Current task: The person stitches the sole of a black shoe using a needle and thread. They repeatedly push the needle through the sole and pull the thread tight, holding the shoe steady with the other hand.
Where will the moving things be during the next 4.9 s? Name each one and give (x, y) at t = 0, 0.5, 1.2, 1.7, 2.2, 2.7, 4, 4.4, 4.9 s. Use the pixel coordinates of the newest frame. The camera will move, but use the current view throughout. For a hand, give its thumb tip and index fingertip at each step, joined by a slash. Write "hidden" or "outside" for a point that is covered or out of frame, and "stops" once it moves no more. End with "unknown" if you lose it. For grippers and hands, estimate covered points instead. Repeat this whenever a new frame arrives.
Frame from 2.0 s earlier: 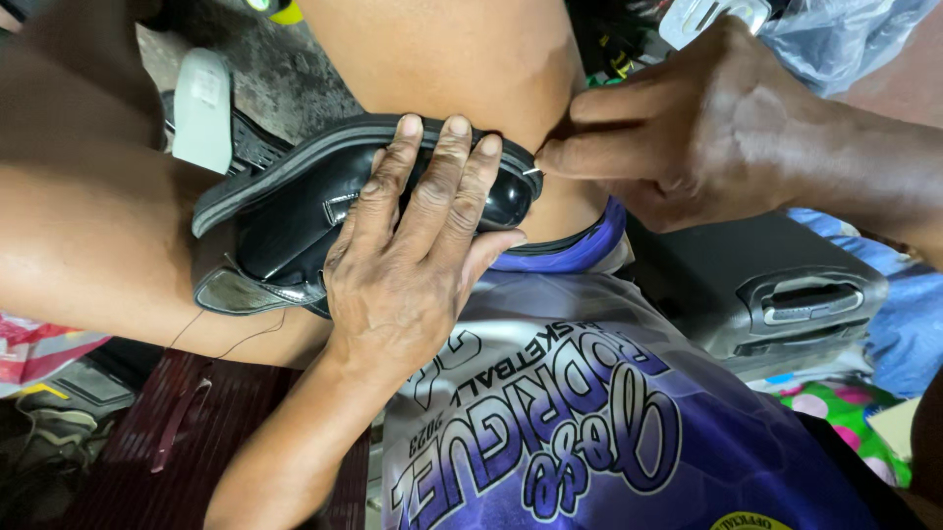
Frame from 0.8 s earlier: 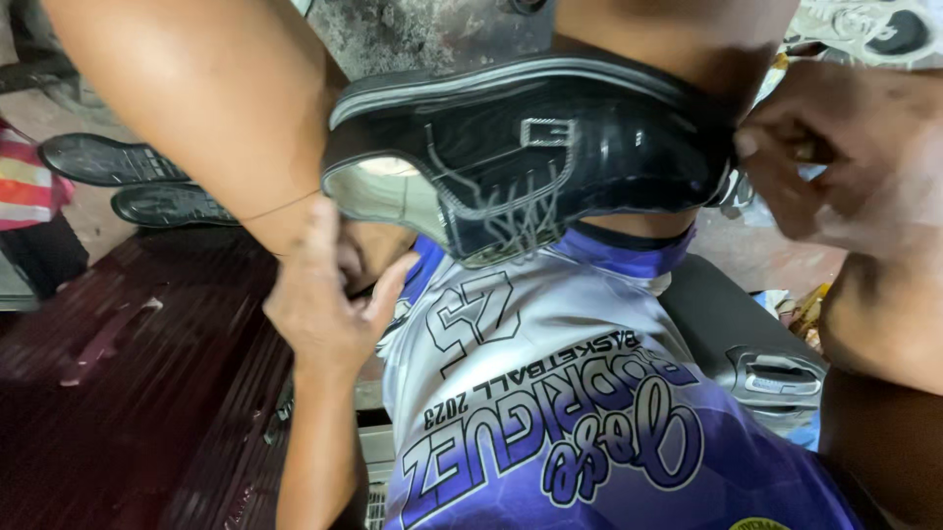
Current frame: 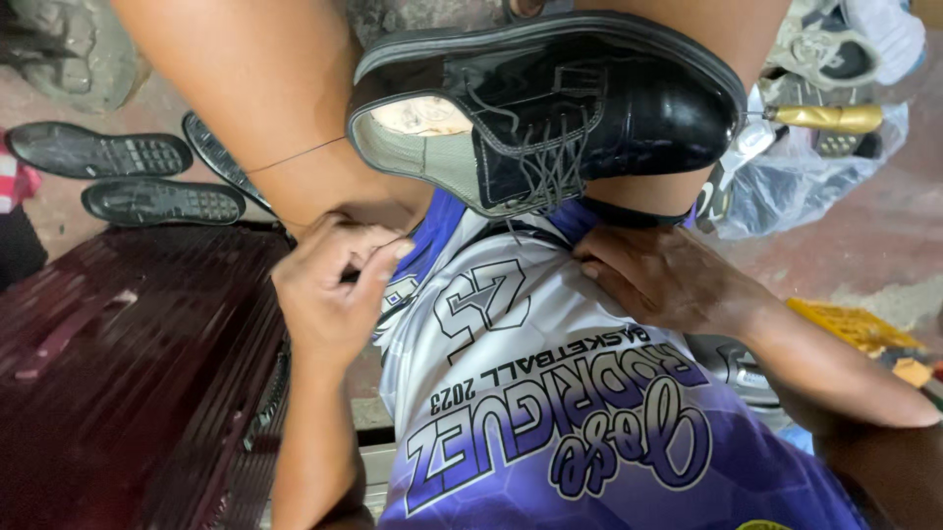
black leather shoe: (548, 115) (551, 97) (524, 138) (481, 168) (464, 176) (466, 176) (465, 139) (465, 132) (463, 122)
wooden-handled stitching awl: (818, 116) (818, 116) (818, 116) (714, 216) (716, 211) (698, 221) (727, 153) (701, 155) (713, 144)
thin black thread: (295, 156) (306, 160) (322, 167) (279, 167) (262, 182) hidden hidden hidden hidden
left hand: (404, 245)/(387, 235) (334, 165)/(363, 183) (504, 207)/(517, 164) (488, 230)/(493, 187) (469, 241)/(456, 220) (457, 239)/(451, 211) (441, 225)/(446, 189) (452, 195)/(460, 161) (440, 182)/(449, 155)
right hand: (583, 281)/(587, 260) (521, 212)/(476, 174) (613, 241)/(604, 166) (705, 220)/(722, 210) (686, 211)/(711, 192) (671, 223)/(700, 205) (704, 143)/(735, 127) (692, 147)/(710, 141) (688, 161)/(725, 127)

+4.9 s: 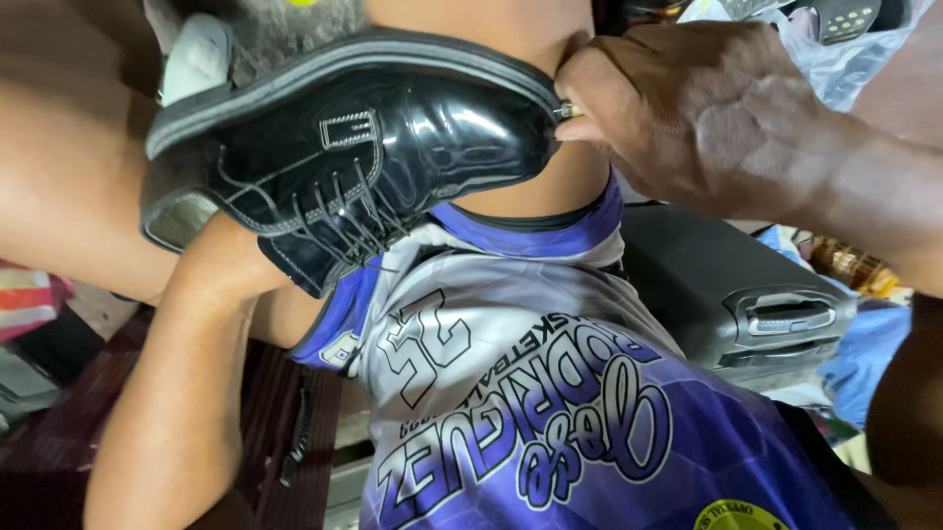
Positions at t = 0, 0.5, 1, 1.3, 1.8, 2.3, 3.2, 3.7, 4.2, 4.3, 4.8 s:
black leather shoe: (351, 147) (342, 147) (343, 163) (387, 111) (359, 130) (366, 136) (362, 141) (364, 141) (350, 141) (347, 141) (352, 127)
wooden-handled stitching awl: (589, 109) (618, 90) (745, 60) (732, 84) (676, 144) (660, 123) (711, 119) (667, 132) hidden hidden hidden
thin black thread: hidden hidden (574, 116) (590, 116) (611, 90) (630, 125) (592, 168) (614, 209) (579, 169) (573, 171) (192, 286)
left hand: (344, 217)/(348, 185) (334, 223)/(340, 196) (227, 266)/(235, 235) (475, 229)/(456, 174) (563, 108)/(563, 101) (619, 107)/(637, 84) (610, 193)/outside (620, 219)/outside (621, 216)/outside (619, 215)/outside (547, 217)/(573, 65)
right hand: (562, 139)/(589, 90) (582, 134)/(660, 66) (665, 125)/(772, 75) (644, 151)/(761, 97) (665, 211)/(657, 149) (654, 144)/(648, 142) (651, 140)/(652, 150) (587, 180)/(587, 151) outside (843, 39)/(852, 26) (692, 147)/(662, 96)

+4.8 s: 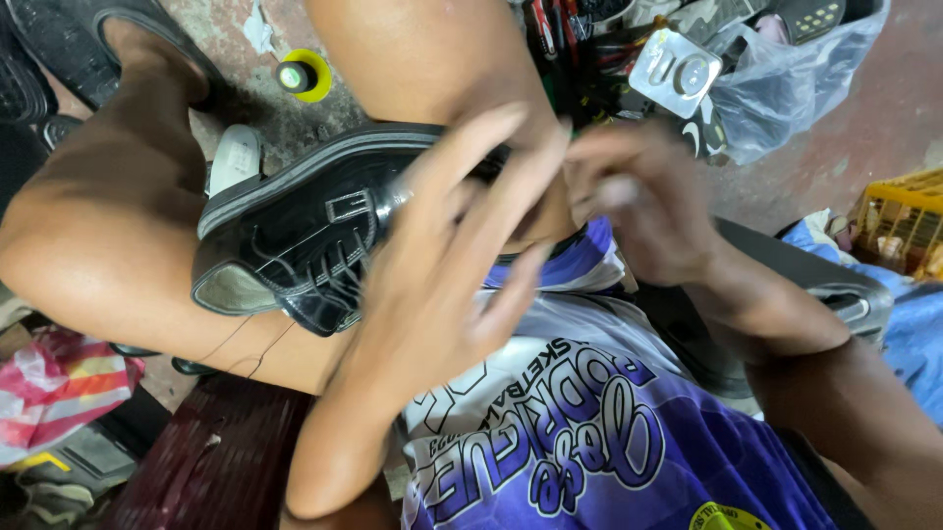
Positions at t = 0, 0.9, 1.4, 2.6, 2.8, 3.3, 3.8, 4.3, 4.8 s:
black leather shoe: (346, 218) (388, 194) (395, 196) (396, 201) (402, 201) (390, 202) (350, 181) (382, 211) (382, 211)
wooden-handled stitching awl: hidden (600, 110) (590, 110) (610, 150) (613, 156) (575, 155) (475, 33) (611, 47) (691, 99)
thin black thread: (250, 346) (259, 318) (262, 309) (203, 323) (207, 321) (249, 314) (259, 294) (265, 300) (238, 311)
left hand: (511, 256)/(484, 155) (292, 310)/(277, 309) (93, 411)/(89, 422) (348, 255)/(346, 278) (352, 278)/(355, 254) (381, 282)/(389, 253) (329, 259)/(312, 268) (208, 348)/(187, 330) (546, 249)/(503, 154)
right hand: (625, 181)/(597, 144) (534, 192)/(566, 105) (533, 194)/(561, 110) (603, 220)/(591, 117) (565, 201)/(570, 150) (542, 145)/(565, 164) (449, 71)/(488, 82) (597, 33)/(596, 60) (664, 127)/(655, 102)

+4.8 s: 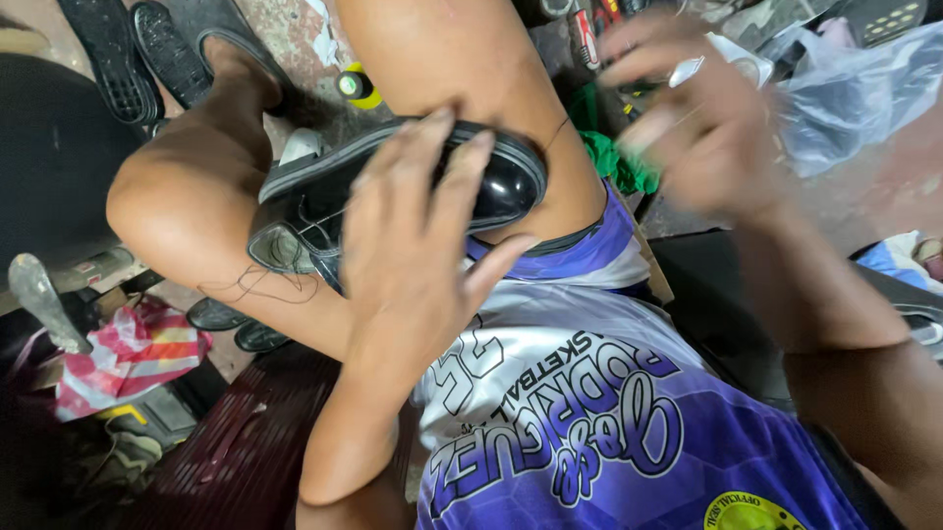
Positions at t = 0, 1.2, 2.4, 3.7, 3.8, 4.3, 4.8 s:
black leather shoe: (376, 199) (376, 193) (407, 177) (432, 200) (431, 203) (407, 213) (373, 224)
wooden-handled stitching awl: (678, 96) (459, 38) (511, 57) hidden hidden (555, 94) (598, 156)
thin black thread: (265, 287) (265, 287) (270, 305) (539, 164) stops
left hand: (518, 238)/(467, 142) (472, 193)/(443, 109) (352, 299)/(334, 305) (446, 252)/(444, 207) (445, 260)/(445, 208) (402, 290)/(399, 211) (380, 328)/(379, 225)
right hand: (649, 124)/(643, 100) (465, 63)/(495, 90) (488, 84)/(517, 86) (566, 148)/(553, 142) (562, 150)/(552, 137) (544, 135)/(546, 130) (604, 163)/(584, 149)

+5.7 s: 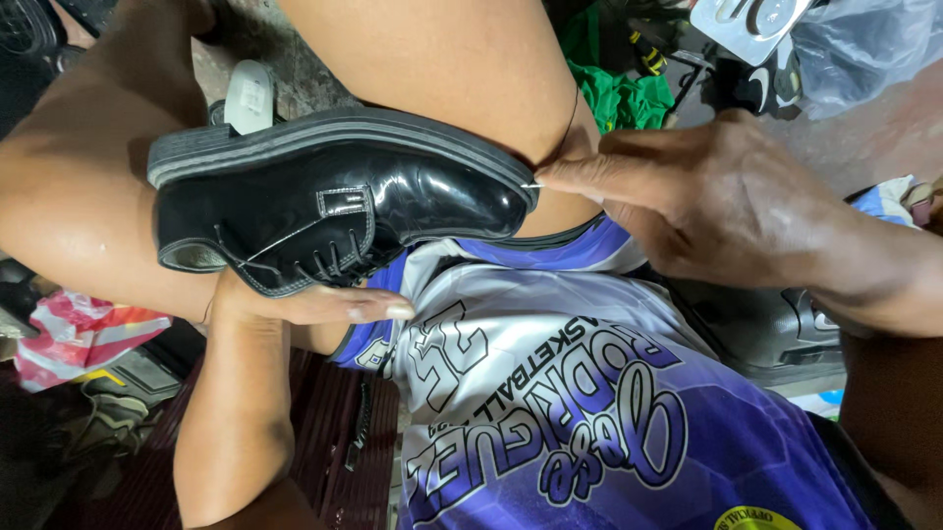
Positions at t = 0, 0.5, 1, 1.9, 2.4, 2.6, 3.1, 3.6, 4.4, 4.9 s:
black leather shoe: (339, 194) (339, 199) (340, 200) (403, 151) (333, 161) (339, 162) (353, 161) (377, 142) (365, 146) (375, 151)
wooden-handled stitching awl: (560, 184) (572, 196) (582, 203) (698, 126) (693, 124) (693, 124) (693, 124) (693, 124) hidden hidden
thin black thread: (566, 130) (566, 130) (566, 130) (226, 284) (272, 275) (282, 274) (302, 289) (241, 313) hidden hidden
left hand: (362, 284)/(378, 212) (430, 269)/(443, 209) (470, 252)/(476, 225) (203, 290)/(197, 302) (195, 325)/(200, 334) (157, 355)/(146, 363) (294, 324)/(285, 326) (359, 231)/(360, 209) (447, 155)/(454, 113) (395, 196)/(400, 149)
right hand: (612, 208)/(552, 176) (627, 202)/(556, 178) (624, 203)/(564, 190) (613, 165)/(616, 127) (437, 265)/(360, 260) (461, 263)/(388, 264) (450, 276)/(396, 279) (430, 308)/(391, 293) (593, 187)/(601, 166) (630, 180)/(590, 157)

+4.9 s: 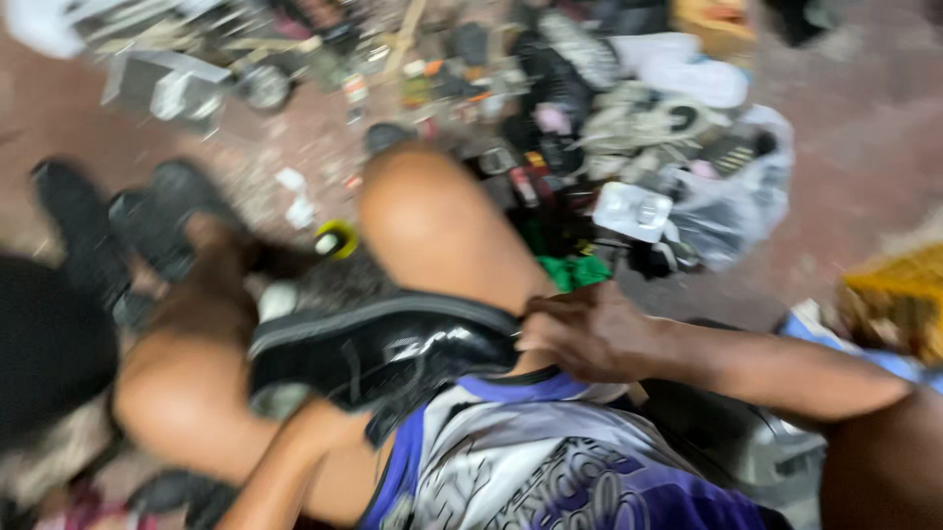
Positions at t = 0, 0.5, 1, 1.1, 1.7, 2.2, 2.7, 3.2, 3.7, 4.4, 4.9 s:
black leather shoe: (383, 356) (393, 351) (382, 362) (384, 358) (384, 356) (364, 374) (379, 368) stops
wooden-handled stitching awl: hidden (541, 337) (523, 341) (523, 335) (536, 322) (614, 277) (609, 298) (588, 341) (547, 339) (554, 319) (532, 339)
thin black thread: hidden hidden hidden hidden hidden (533, 319) (541, 321) (523, 316) (292, 461) (302, 451) (532, 345)
left hand: (399, 386)/(400, 353) (401, 411)/(412, 388) (409, 408)/(416, 381) (404, 405)/(411, 380) (381, 403)/(388, 384) (337, 432)/(348, 390) (503, 390)/(475, 353) (491, 371)/(476, 348) (323, 490)/(317, 517) (319, 482)/(282, 445) (383, 481)/(376, 444)
right hand: (556, 353)/(526, 343) (549, 340)/(541, 336) (516, 344)/(523, 333) (520, 337)/(525, 331) (529, 343)/(543, 309) (581, 317)/(632, 278) (580, 334)/(626, 300) (578, 380)/(562, 343) (517, 404)/(505, 305) (537, 321)/(531, 311) (567, 340)/(523, 328)

